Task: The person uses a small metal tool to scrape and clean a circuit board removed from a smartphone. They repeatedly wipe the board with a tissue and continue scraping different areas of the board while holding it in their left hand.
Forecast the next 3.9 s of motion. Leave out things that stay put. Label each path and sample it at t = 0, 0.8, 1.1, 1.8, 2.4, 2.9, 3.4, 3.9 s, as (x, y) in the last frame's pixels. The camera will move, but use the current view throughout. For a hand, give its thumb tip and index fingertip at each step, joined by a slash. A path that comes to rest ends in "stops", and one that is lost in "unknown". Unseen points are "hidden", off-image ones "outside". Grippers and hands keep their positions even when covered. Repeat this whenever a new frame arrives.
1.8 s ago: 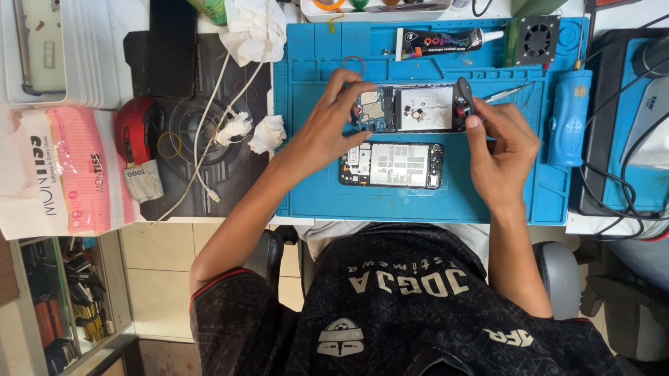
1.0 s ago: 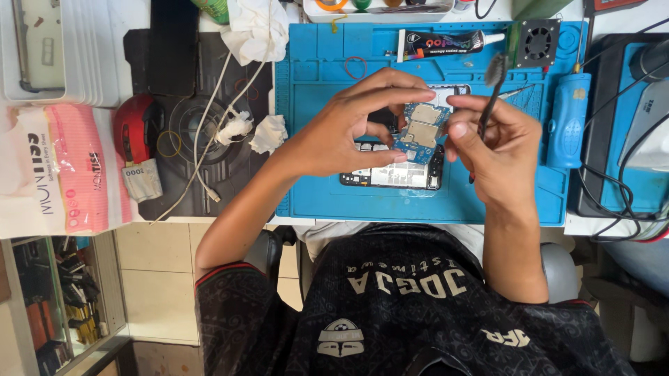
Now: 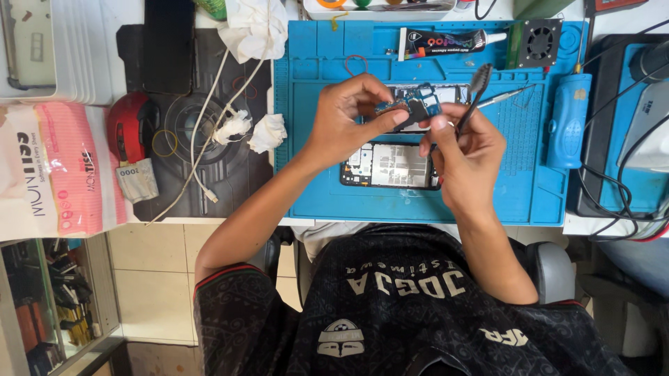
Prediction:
small blue circuit board: (411, 107) (387, 82) (377, 85) (380, 85) (388, 90) (392, 91) stops
dark toothbrush: (461, 121) (579, 44) (586, 47) (607, 58) (418, 119) (420, 116) (439, 107) (439, 110)
left hand: (400, 117)/(389, 107) (359, 83)/(400, 47) (346, 75)/(398, 44) (347, 82)/(398, 48) (358, 104)/(400, 49) (365, 108)/(402, 54) (361, 101)/(399, 54) (360, 101)/(408, 58)
right hand: (440, 119)/(438, 108) (547, 68)/(568, 19) outside (596, 62)/(630, 4) (411, 137)/(404, 109) (411, 132)/(406, 107) (427, 122)/(425, 91) (428, 121)/(429, 89)

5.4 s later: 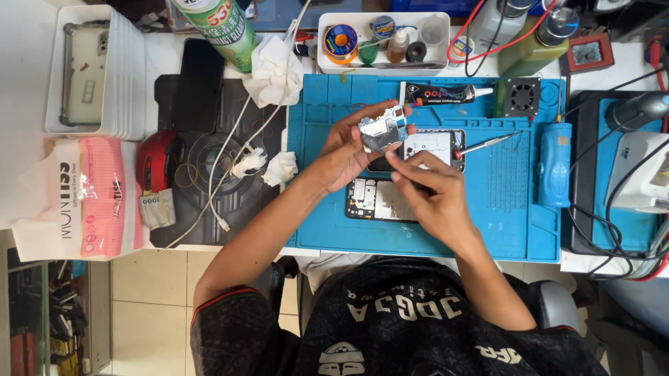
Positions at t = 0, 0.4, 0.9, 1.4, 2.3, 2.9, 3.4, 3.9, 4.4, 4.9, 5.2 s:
small blue circuit board: (383, 129) (380, 131) (386, 131) (386, 132) (389, 133) (384, 128) (384, 133) (381, 138) (388, 143) (384, 137) (383, 133)
dark toothbrush: (408, 175) (413, 157) (476, 152) (536, 47) (422, 157) (409, 170) (411, 166) (418, 156) (431, 143) (433, 145) (426, 159)
left hand: (353, 132)/(394, 101) (357, 142)/(391, 96) (365, 143)/(394, 96) (364, 146)/(391, 99) (363, 150)/(389, 94) (362, 152)/(388, 95) (363, 152)/(391, 97) (361, 155)/(389, 104) (364, 155)/(395, 108) (358, 147)/(394, 102) (360, 142)/(392, 97)
right hand: (400, 173)/(395, 149) (403, 168)/(401, 145) (462, 143)/(468, 116) (540, 61)/(529, 35) (411, 166)/(408, 149) (413, 171)/(404, 153) (415, 170)/(407, 152) (419, 164)/(410, 148) (423, 155)/(419, 136) (431, 157)/(429, 137) (434, 162)/(432, 144)

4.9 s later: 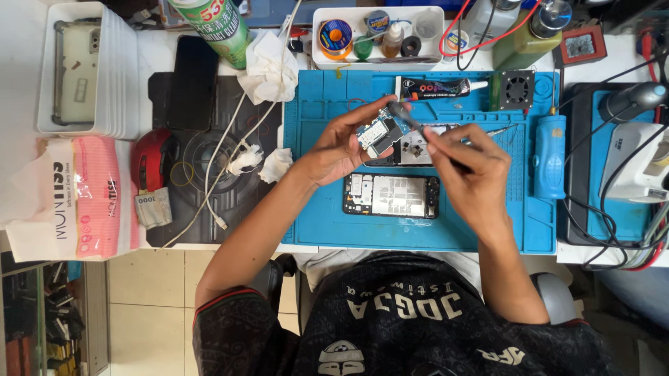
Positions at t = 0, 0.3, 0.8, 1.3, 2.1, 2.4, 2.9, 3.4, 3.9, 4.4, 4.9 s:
small blue circuit board: (382, 132) (381, 128) (375, 124) (373, 122) (375, 133) (378, 138) (375, 124) (382, 124) (391, 136) stops
dark toothbrush: (431, 139) (424, 153) (430, 152) (432, 143) (429, 157) (434, 160) (419, 182) (410, 162) (423, 157) (423, 150) (424, 147)
left hand: (356, 142)/(391, 96) (358, 137)/(389, 91) (348, 134)/(385, 90) (352, 133)/(385, 88) (349, 131)/(391, 109) (353, 133)/(394, 114) (349, 129)/(389, 94) (359, 136)/(391, 93) (369, 143)/(400, 98) (370, 157)/(404, 110) (367, 152)/(399, 102)
right hand: (428, 151)/(427, 131) (432, 157)/(430, 138) (435, 158)/(433, 140) (434, 156)/(432, 141) (435, 166)/(431, 148) (437, 167)/(434, 149) (426, 188)/(418, 172) (412, 173)/(407, 154) (421, 175)/(415, 154) (418, 167)/(417, 146) (418, 169)/(416, 147)

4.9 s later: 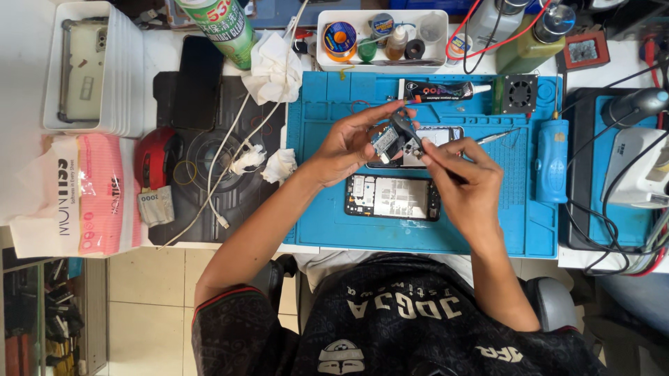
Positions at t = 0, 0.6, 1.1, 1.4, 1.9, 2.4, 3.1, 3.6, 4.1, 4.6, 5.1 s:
small blue circuit board: (392, 139) (392, 145) (380, 128) (376, 131) (412, 146) (399, 147) (382, 128) (378, 119) stops
dark toothbrush: (426, 148) (435, 158) (437, 159) (448, 153) (458, 135) (444, 133) (536, 47) (542, 108) (409, 157) (415, 153) (421, 152)
left hand: (370, 152)/(402, 104) (368, 152)/(406, 111) (355, 137)/(392, 95) (361, 137)/(391, 99) (383, 143)/(397, 136) (372, 153)/(407, 123) (358, 128)/(393, 106) (349, 123)/(387, 94) (355, 128)/(383, 92) (347, 132)/(383, 82) (345, 134)/(382, 84)
right hand: (420, 170)/(418, 149) (435, 164)/(435, 144) (437, 167)/(436, 150) (439, 166)/(443, 141) (428, 149)/(430, 150) (417, 151)/(430, 133) (545, 56)/(533, 27) (526, 109)/(520, 105) (422, 166)/(416, 146) (419, 166)/(415, 148) (415, 166)/(415, 148)

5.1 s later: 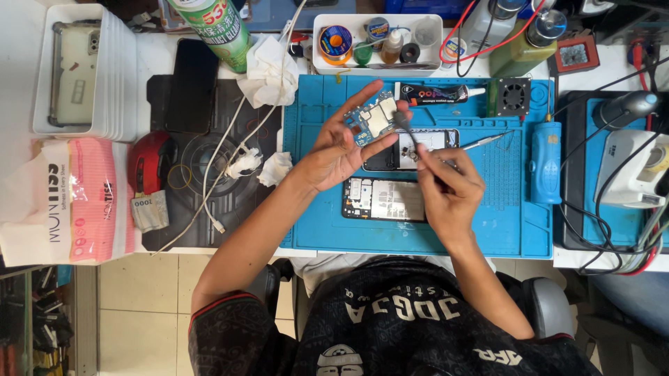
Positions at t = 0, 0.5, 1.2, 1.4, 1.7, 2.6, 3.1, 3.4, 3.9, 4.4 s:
small blue circuit board: (375, 117) (375, 120) (377, 125) (383, 133) (390, 136) (377, 124) (379, 127) (366, 119) (380, 127) (379, 128)
left hand: (347, 135)/(382, 84) (346, 137)/(382, 87) (351, 143)/(390, 94) (361, 144)/(393, 101) (366, 149)/(401, 106) (352, 138)/(385, 100) (354, 141)/(387, 103) (340, 136)/(374, 96) (355, 140)/(387, 104) (360, 143)/(386, 105)

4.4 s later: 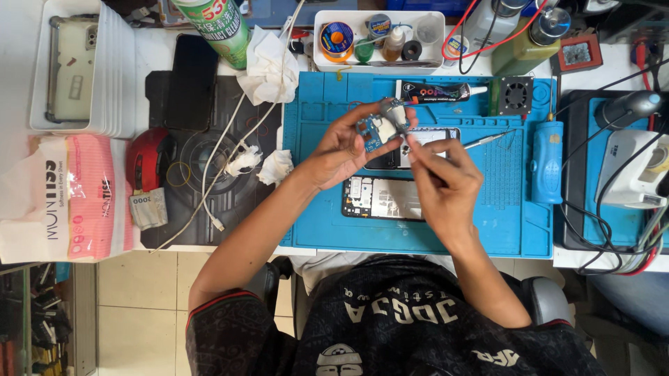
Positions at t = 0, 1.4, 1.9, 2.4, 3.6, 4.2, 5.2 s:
small blue circuit board: (382, 126) (371, 108) (373, 112) (376, 117) (393, 128) (394, 130) (393, 136)
dark toothbrush: (415, 145) (396, 162) (399, 161) (402, 157) (500, 141) (546, 55) (433, 139)
left hand: (362, 141)/(389, 103) (349, 132)/(373, 76) (350, 132)/(379, 92) (353, 140)/(384, 97) (368, 122)/(404, 110) (365, 119)/(407, 107) (360, 128)/(404, 118)
right hand: (411, 162)/(407, 143) (398, 172)/(397, 152) (398, 174)/(397, 155) (398, 172)/(396, 153) (508, 134)/(491, 135) (542, 57)/(534, 33) (437, 150)/(430, 135)

